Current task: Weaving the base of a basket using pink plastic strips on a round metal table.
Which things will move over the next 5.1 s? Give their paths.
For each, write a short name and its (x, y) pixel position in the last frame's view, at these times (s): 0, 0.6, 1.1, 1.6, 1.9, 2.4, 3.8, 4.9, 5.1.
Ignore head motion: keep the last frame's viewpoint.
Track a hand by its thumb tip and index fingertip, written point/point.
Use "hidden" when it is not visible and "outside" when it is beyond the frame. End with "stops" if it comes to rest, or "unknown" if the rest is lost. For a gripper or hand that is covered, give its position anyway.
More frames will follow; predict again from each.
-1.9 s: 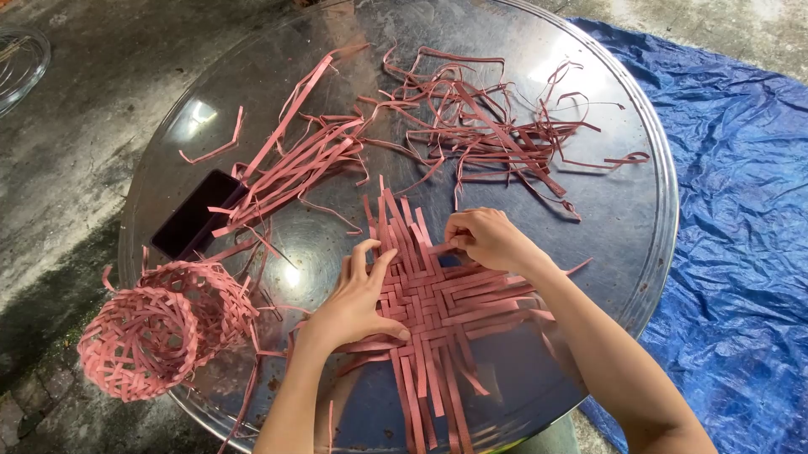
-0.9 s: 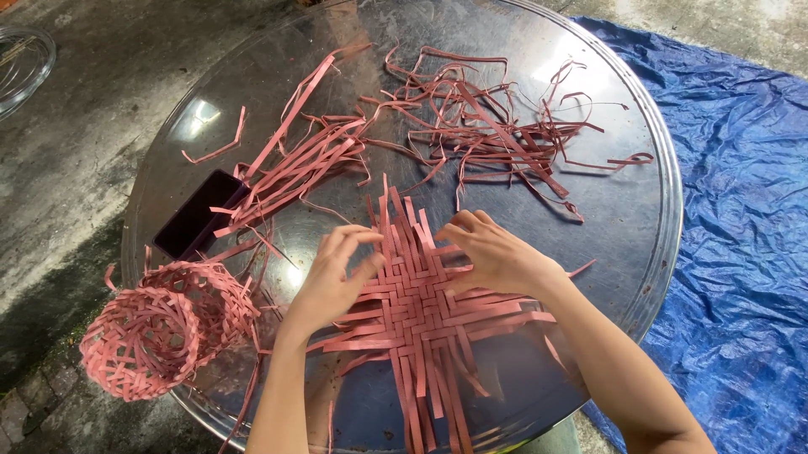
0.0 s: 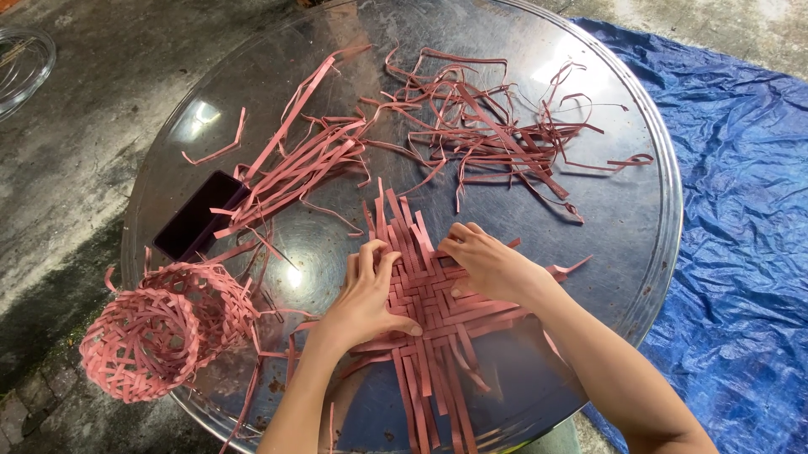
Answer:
left hand: (423, 339)/(400, 260) (417, 336)/(396, 270) (418, 335)/(396, 274) (420, 333)/(394, 277) (420, 334)/(395, 279) (420, 334)/(396, 276) (382, 331)/(367, 299) (366, 298)/(371, 290) (373, 296)/(373, 292)
right hand: (452, 298)/(446, 256) (452, 294)/(441, 260) (450, 293)/(444, 266) (451, 293)/(446, 264) (450, 294)/(446, 263) (450, 293)/(445, 263) (431, 342)/(412, 280) stops

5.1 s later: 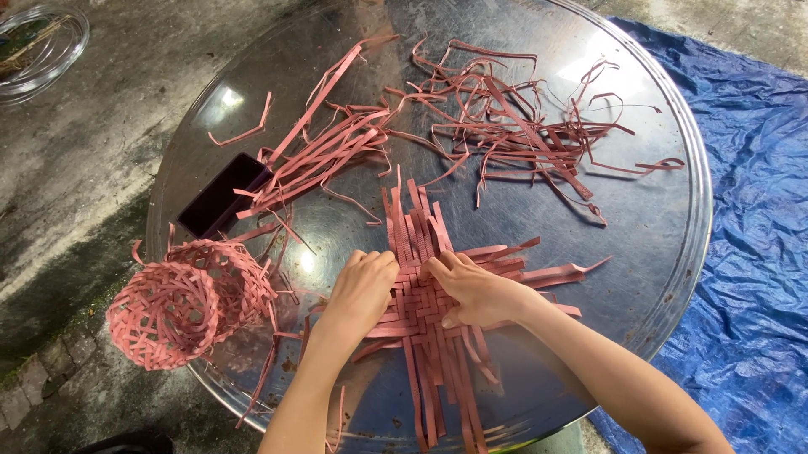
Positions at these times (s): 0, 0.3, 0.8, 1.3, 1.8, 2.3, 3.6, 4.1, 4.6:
left hand: (388, 287)/(388, 283) (393, 290)/(390, 287) (391, 293)/(387, 285) (392, 295)/(386, 283) (391, 294)/(388, 282) (392, 293)/(388, 284) (389, 268)/(385, 261) (390, 266)/(388, 258) (386, 254)/(385, 260)
right hand: (446, 335)/(433, 278) (444, 334)/(433, 278) (443, 332)/(426, 275) (445, 330)/(425, 276) (444, 331)/(428, 274) (445, 334)/(431, 275) (444, 326)/(402, 318) (443, 326)/(402, 319) (461, 255)/(440, 227)

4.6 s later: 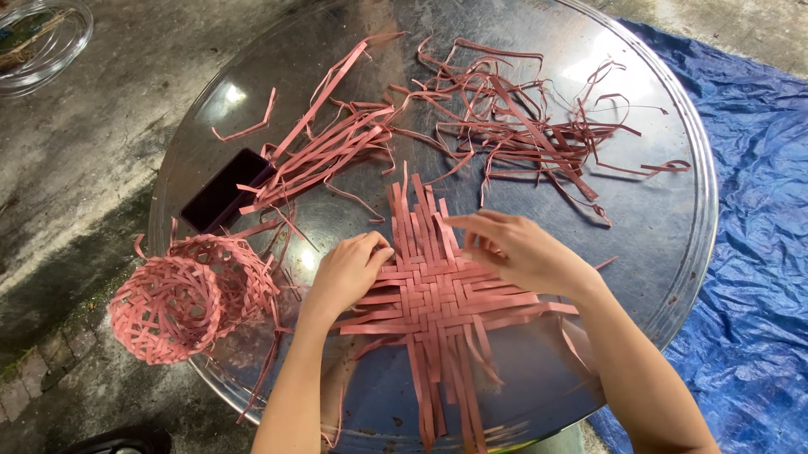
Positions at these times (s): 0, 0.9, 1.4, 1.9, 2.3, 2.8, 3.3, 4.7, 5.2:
woven pink basket base: (431, 295) (432, 296) (437, 289) (437, 290) (440, 288) (440, 290) (444, 293) (437, 290) (454, 222)
short thin pink strip: (340, 417) (340, 417) (340, 417) (334, 396) (301, 346) (343, 57) hidden hidden hidden
left hand: (389, 251)/(388, 257) (363, 256)/(363, 254) (326, 273)/(326, 266) (338, 414)/(324, 412) (296, 396)/(290, 383) (358, 114)/(362, 114) (392, 242)/(392, 228) (389, 254)/(399, 248) (351, 258)/(357, 263)
right hand: (465, 253)/(445, 225) (462, 269)/(468, 251) (462, 258)/(476, 246) (462, 259)/(476, 250) (475, 241)/(486, 242) (479, 242)/(486, 246) (476, 246)/(482, 246) (454, 252)/(469, 242) (487, 188)/(502, 187)

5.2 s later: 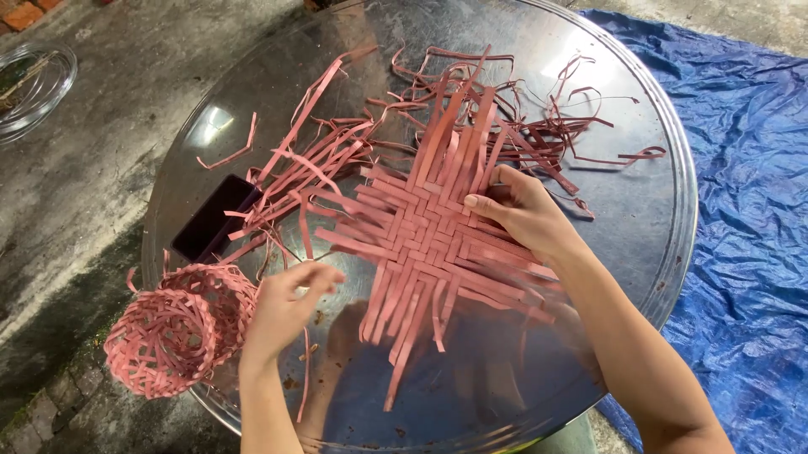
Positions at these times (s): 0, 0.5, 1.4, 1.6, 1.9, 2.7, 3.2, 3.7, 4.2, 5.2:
woven pink basket base: (429, 231) (414, 238) (422, 292) stops
left hand: (334, 275)/(341, 279) (360, 274)/(358, 253) (368, 292)/(367, 258) (405, 351)/(398, 282) (403, 359)/(397, 291) (394, 350)/(401, 288) (392, 345)/(401, 290) (427, 339)/(401, 287) (437, 328)/(410, 277) (439, 333)/(419, 269)
right hand: (457, 195)/(473, 193) (460, 217)/(469, 217) (460, 274)/(446, 254) (467, 301)/(444, 266) (473, 321)/(454, 277) (470, 321)/(462, 287) (469, 316)/(461, 287) (465, 318)/(460, 289) (461, 319)/(460, 286) (461, 325)/(450, 276)

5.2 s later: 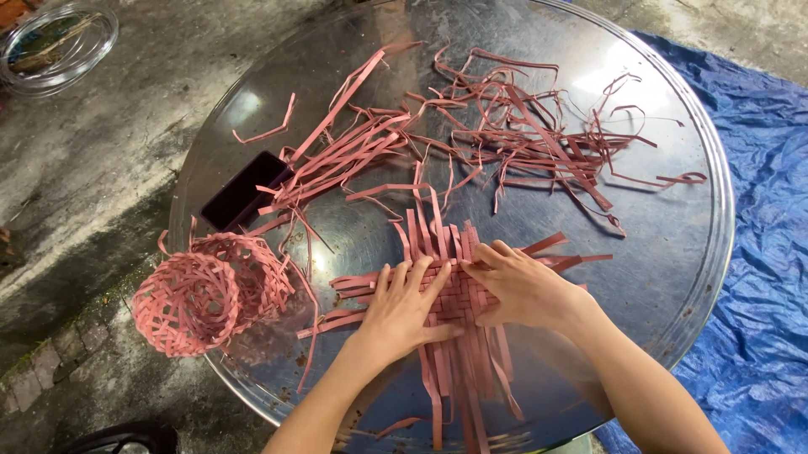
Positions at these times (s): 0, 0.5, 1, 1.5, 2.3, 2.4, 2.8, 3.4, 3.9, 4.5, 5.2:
long flat pink strip: hidden hidden (359, 148) (459, 217) (463, 304) (477, 312) (469, 303) (430, 250) (453, 232) (580, 224) (581, 208)
left hand: (460, 330)/(446, 265) (365, 183)/(362, 177) (374, 159)/(368, 140) (437, 261)/(442, 243) (463, 309)/(456, 306) (477, 319)/(468, 320) (442, 287)/(458, 303) (427, 264)/(432, 255) (406, 266)/(419, 241) (412, 253)/(415, 247) (427, 266)/(436, 263)
right hand: (483, 326)/(475, 276) (469, 318)/(476, 275) (468, 302)/(475, 268) (479, 245)/(505, 182) (479, 294)/(486, 287) (491, 309)/(492, 301) (488, 302)/(488, 298) (459, 257)/(443, 238) (474, 225)/(483, 205) (509, 232)/(489, 233) (494, 221)/(498, 230)

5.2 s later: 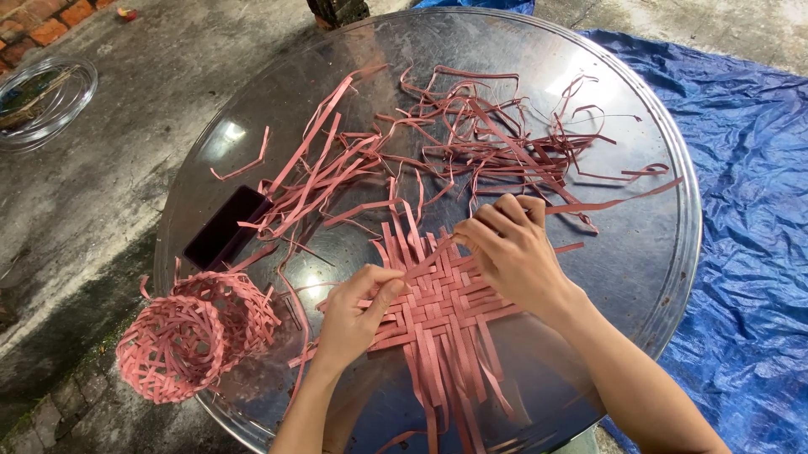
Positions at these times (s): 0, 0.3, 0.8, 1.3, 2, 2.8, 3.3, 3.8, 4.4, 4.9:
long flat pink strip: (537, 212) (532, 216) (498, 221) (449, 211) (446, 194) (420, 152) (409, 180) (408, 184) (380, 202) (394, 196)
thin bent pink strip: (306, 329) (306, 329) (306, 329) (304, 323) (303, 316) (295, 298) stops
left hand: (399, 284)/(407, 280) (396, 279)/(405, 275) (370, 269)/(382, 269) (326, 249)/(331, 252) (343, 290)/(342, 292) (395, 259)/(404, 246) (401, 263)/(392, 242) (402, 262)/(408, 242) (404, 262)/(385, 234) (410, 263)/(414, 251)
right hand: (457, 233)/(462, 242) (450, 239)/(461, 246) (447, 239)/(464, 236) (476, 208)/(485, 213) (489, 201)/(495, 207) (470, 218)/(459, 220) (445, 234)/(440, 242) (458, 234)/(454, 233) (441, 251)/(440, 253) (433, 247)/(430, 256)

